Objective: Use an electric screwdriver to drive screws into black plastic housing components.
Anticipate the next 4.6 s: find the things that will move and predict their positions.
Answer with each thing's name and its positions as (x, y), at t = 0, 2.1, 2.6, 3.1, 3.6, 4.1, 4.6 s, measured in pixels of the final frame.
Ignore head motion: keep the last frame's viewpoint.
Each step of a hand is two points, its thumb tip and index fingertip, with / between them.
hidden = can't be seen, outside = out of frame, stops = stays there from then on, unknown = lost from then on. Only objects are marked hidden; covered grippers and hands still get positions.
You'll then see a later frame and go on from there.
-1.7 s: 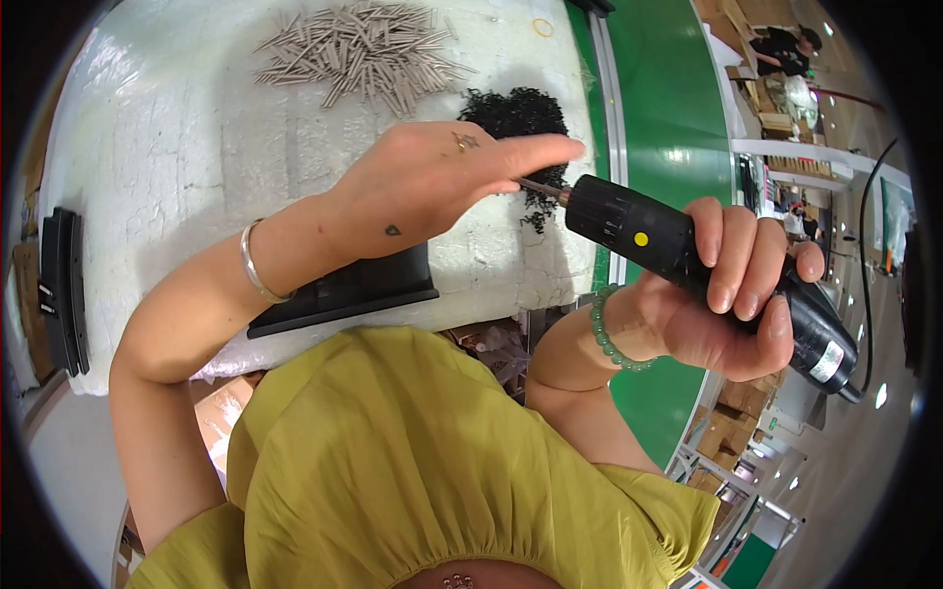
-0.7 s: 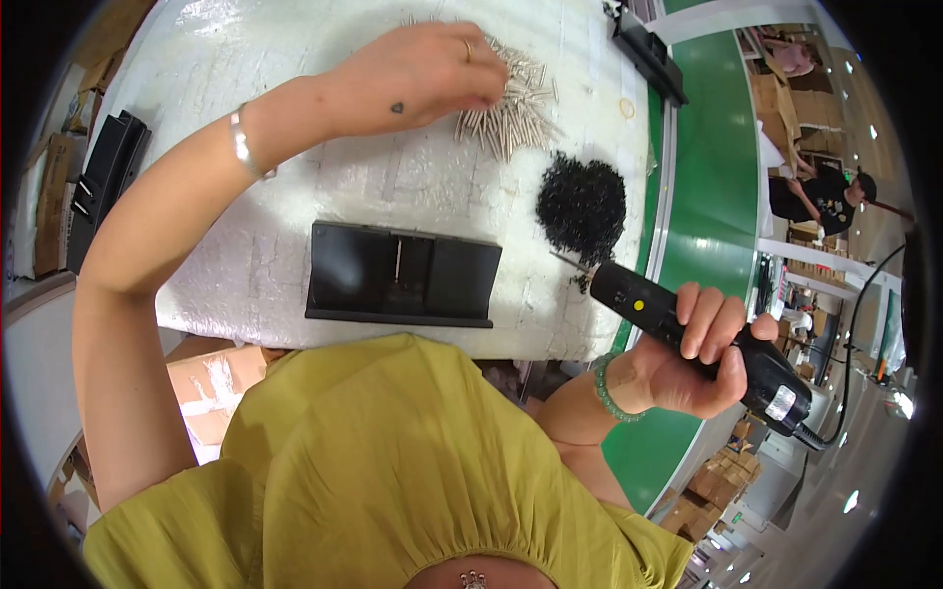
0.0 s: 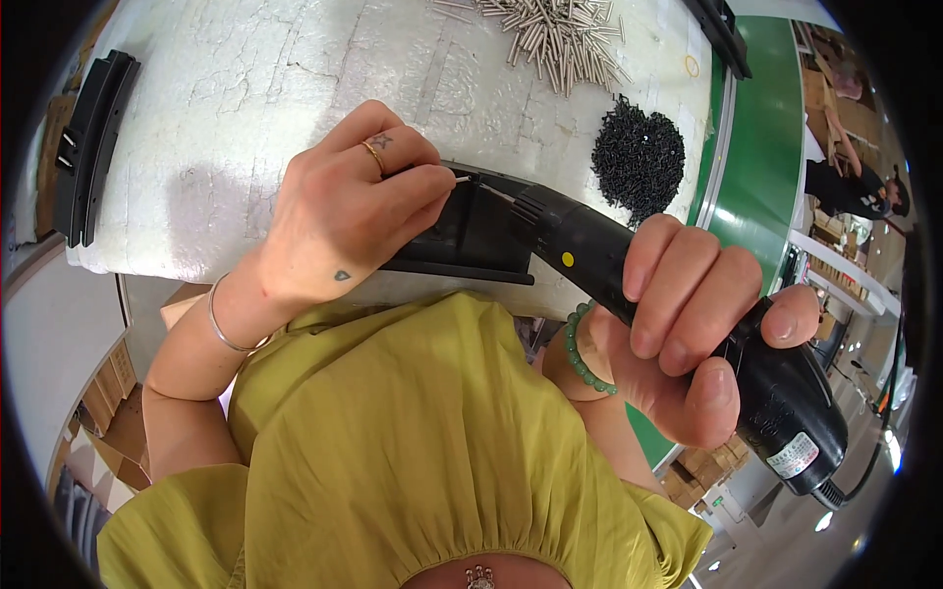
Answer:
black electric screwdriver: (685, 324) (762, 290) (755, 297) (776, 335) (769, 349) (770, 356) (747, 344)
black plastic housing: (449, 228) (436, 173) (459, 205) (432, 228) stops
left hand: (424, 190)/(440, 181) (399, 204)/(431, 131) (439, 249)/(514, 157) (619, 200)/(631, 188) (632, 199)/(633, 181) (623, 210)/(628, 196) (557, 179)/(564, 168)
right hand: (695, 385)/(796, 325) (779, 278)/(813, 252) (766, 285)/(797, 262) (801, 353)/(837, 328) (801, 399)/(847, 373) (801, 418)/(853, 389) (779, 406)/(839, 369)

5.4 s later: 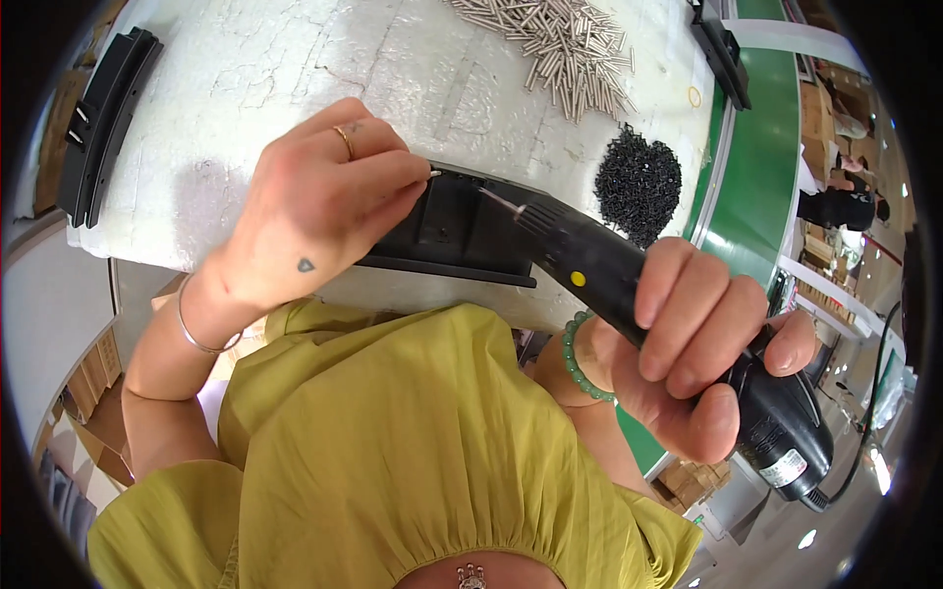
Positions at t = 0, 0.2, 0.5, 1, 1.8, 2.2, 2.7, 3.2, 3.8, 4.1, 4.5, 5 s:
black electric screwdriver: (681, 331) (660, 319) (652, 311) (640, 293) (751, 290) (738, 330) (749, 330) (771, 332) (771, 336) (771, 340) (759, 363) (751, 352)
black plastic housing: (442, 228) (442, 228) (442, 228) (442, 228) (448, 218) (435, 242) (453, 244) stops
silver metal pin: (433, 174) (434, 179) (437, 178) (436, 179) hidden hidden hidden (449, 222) stops
left hand: (407, 182)/(416, 171) (405, 188)/(415, 179) (411, 188)/(421, 178) (415, 198)/(418, 188) (424, 239)/(426, 200) (415, 285)/(487, 200) (508, 236)/(558, 187) (623, 207)/(637, 194) (636, 199)/(637, 187) (639, 204)/(639, 191) (625, 231)/(625, 218) (576, 75)/(578, 68)
right hand: (713, 425)/(796, 364) (685, 417)/(780, 341) (675, 400)/(774, 318) (648, 374)/(756, 281) (772, 346)/(852, 263) (756, 321)/(789, 298) (772, 335)/(805, 311) (799, 359)/(832, 336) (800, 367)/(827, 349) (799, 376)/(826, 357) (782, 413)/(819, 390) (773, 388)/(813, 362)

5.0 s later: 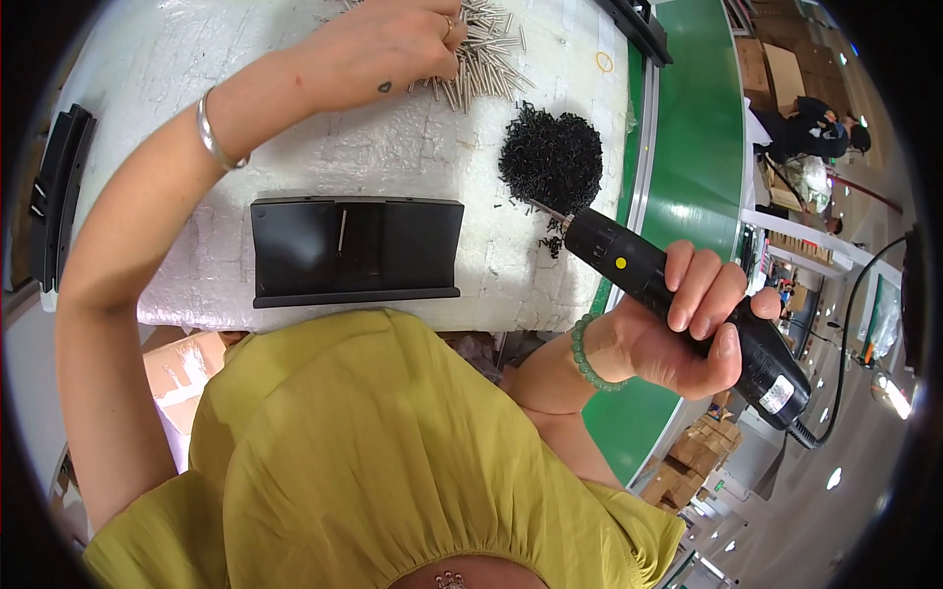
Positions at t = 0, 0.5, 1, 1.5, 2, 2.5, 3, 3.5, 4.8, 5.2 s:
black electric screwdriver: (693, 306) (690, 313) (607, 317) (540, 314) (507, 298) (450, 272) (650, 261) (670, 200) (657, 265) (698, 273)
black plastic housing: (357, 250) (357, 250) (357, 250) (357, 250) (357, 250) (357, 250) (357, 242) hidden (740, 218) (729, 292)
black plastic housing: (60, 194) (60, 194) (60, 194) (60, 194) (60, 194) (60, 194) (60, 194) (60, 194) (707, 206) (710, 285)
left hand: (453, 69)/(456, 62) (434, 69)/(445, 59) (350, 223)/(358, 209) (348, 222)/(355, 212) (353, 221)/(354, 217) (365, 232)/(351, 231) (363, 273)/(382, 206) unknown
right hand: (728, 341)/(773, 302) (728, 345)/(768, 303) (657, 393)/(729, 325) (570, 395)/(658, 308) (535, 377)/(619, 280) (418, 354)/(512, 281) (758, 327)/(807, 248) (723, 209)/(741, 176) (624, 374)/(601, 331) (695, 339)/(663, 310)

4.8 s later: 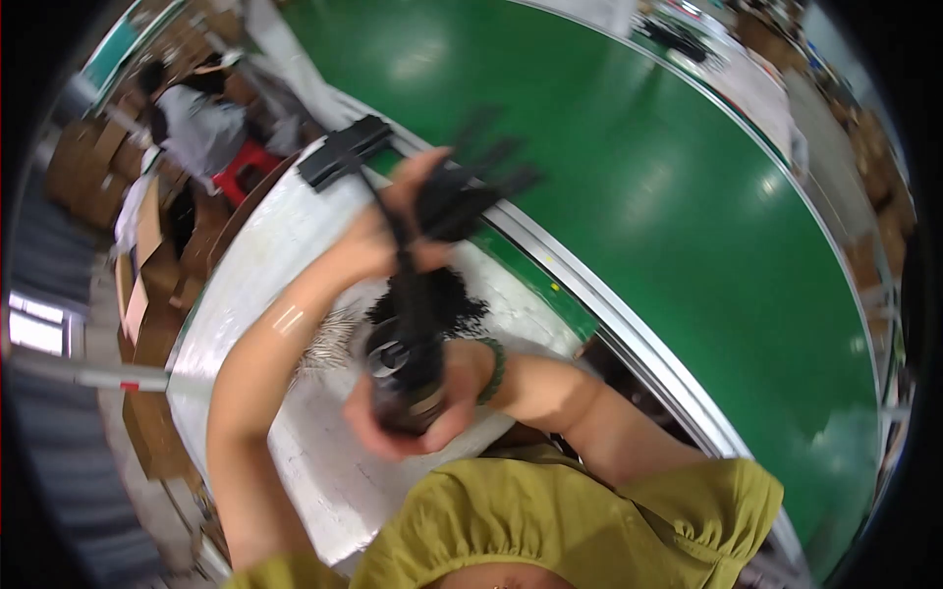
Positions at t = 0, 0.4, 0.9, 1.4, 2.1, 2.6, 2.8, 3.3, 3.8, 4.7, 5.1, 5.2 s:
black electric screwdriver: (405, 375) (469, 299) (462, 298) (440, 302) (427, 358) (406, 399) (408, 405) (361, 431) (352, 465) (381, 426) (336, 478) (324, 488)
black plastic housing: (469, 174) (622, 153) (622, 153) hidden hidden hidden hidden hidden hidden hidden hidden hidden
black plastic housing: (460, 206) (586, 197) (586, 197) hidden hidden hidden hidden hidden hidden hidden hidden hidden
black plastic housing: (343, 153) (343, 153) (340, 154) (370, 437) (393, 458) stops
left hand: (445, 261)/(448, 162) (520, 162)/(512, 115) (339, 168)/(310, 138) (364, 473)/(327, 423) (394, 399)/(390, 374) (377, 411)/(380, 397) (371, 412)/(379, 396) (351, 419)/(356, 404) (320, 423)/(339, 417) (316, 354)/(312, 355) (339, 454)/(333, 448) (351, 464)/(344, 460)
right hand: (441, 463)/(401, 455) (492, 367)/(459, 376) (472, 375)/(442, 372) (478, 285)/(407, 242) (446, 341)/(373, 279) (434, 419)/(371, 364) (432, 423)/(375, 365) (372, 471)/(319, 420) (361, 534)/(311, 498) (400, 468)/(345, 419) (348, 520)/(293, 479) (340, 527)/(287, 492)

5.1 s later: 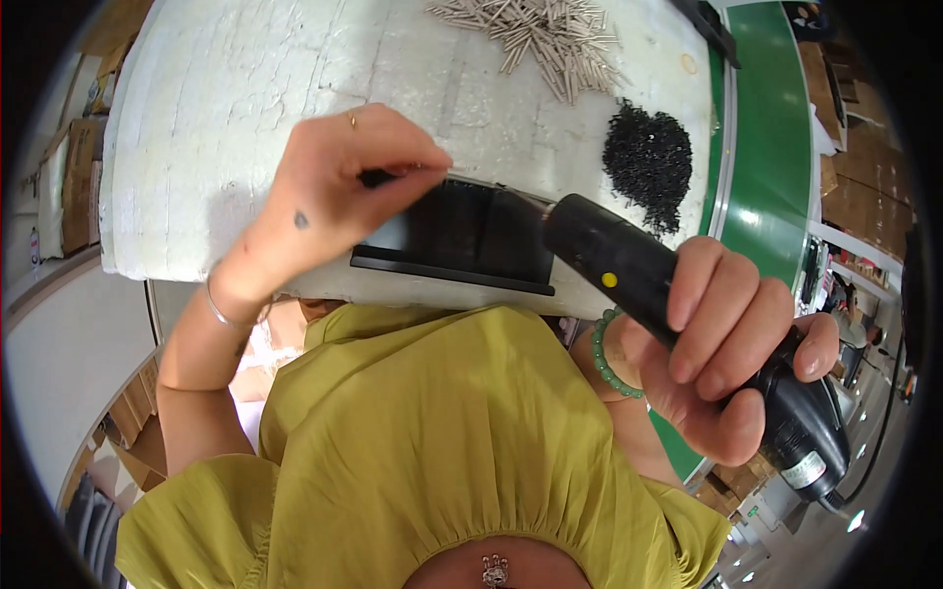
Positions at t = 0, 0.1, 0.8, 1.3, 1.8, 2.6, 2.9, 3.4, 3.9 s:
black electric screwdriver: (704, 327) (671, 317) (629, 281) (581, 260) (777, 326) (779, 351) (774, 358) (750, 380) (742, 333)
black plastic housing: (454, 236) (454, 236) (454, 236) (454, 236) (446, 241) (449, 255) stops
silver metal pin: (454, 169) (437, 186) (442, 186) (439, 192) (429, 213) stops
left hand: (424, 170)/(434, 156) (414, 194)/(423, 183) (419, 203)/(432, 189) (444, 225)/(442, 222) (429, 249)/(426, 229) (584, 224)/(602, 203) (585, 216)/(603, 196) (553, 217)/(568, 202) (495, 70)/(509, 61)
right hand: (737, 427)/(817, 362) (699, 425)/(791, 357) (636, 367)/(735, 270) (513, 329)/(603, 245) (814, 340)/(861, 301) (817, 391)/(860, 361) (820, 428)/(864, 393) (762, 454)/(820, 423) (768, 386)/(816, 346)

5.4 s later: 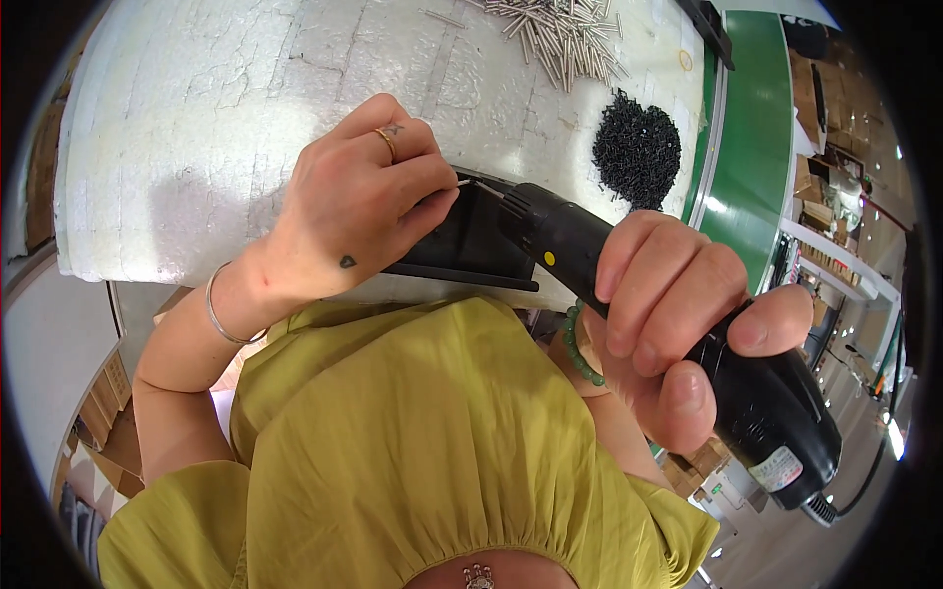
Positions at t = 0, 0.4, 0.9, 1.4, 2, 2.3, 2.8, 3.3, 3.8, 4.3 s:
black electric screwdriver: (678, 324) (662, 317) (774, 322) (747, 287) (765, 361) (763, 365) (759, 373) (752, 357) (711, 323) (671, 295)
black plastic housing: (457, 236) (457, 236) (457, 229) (450, 206) (418, 211) stops
silver metal pin: hidden hidden hidden hidden hidden hidden hidden (446, 24) (410, 161) (406, 158)
left hand: (436, 192)/(437, 185) (436, 197)/(441, 190) (437, 251)/(485, 198) (393, 190)/(431, 138) (605, 213)/(631, 206) (610, 225)/(631, 207) (587, 210)/(608, 209) (423, 35)/outside (380, 173)/(387, 161) (380, 176)/(386, 165)
right hand: (670, 390)/(761, 333) (605, 380)/(711, 321) (802, 348)/(848, 312) (757, 272)/(783, 252) (794, 422)/(839, 393) (794, 435)/(828, 408) (786, 450)/(826, 422) (775, 410)/(821, 378) (734, 411)/(819, 341) (691, 379)/(805, 287)

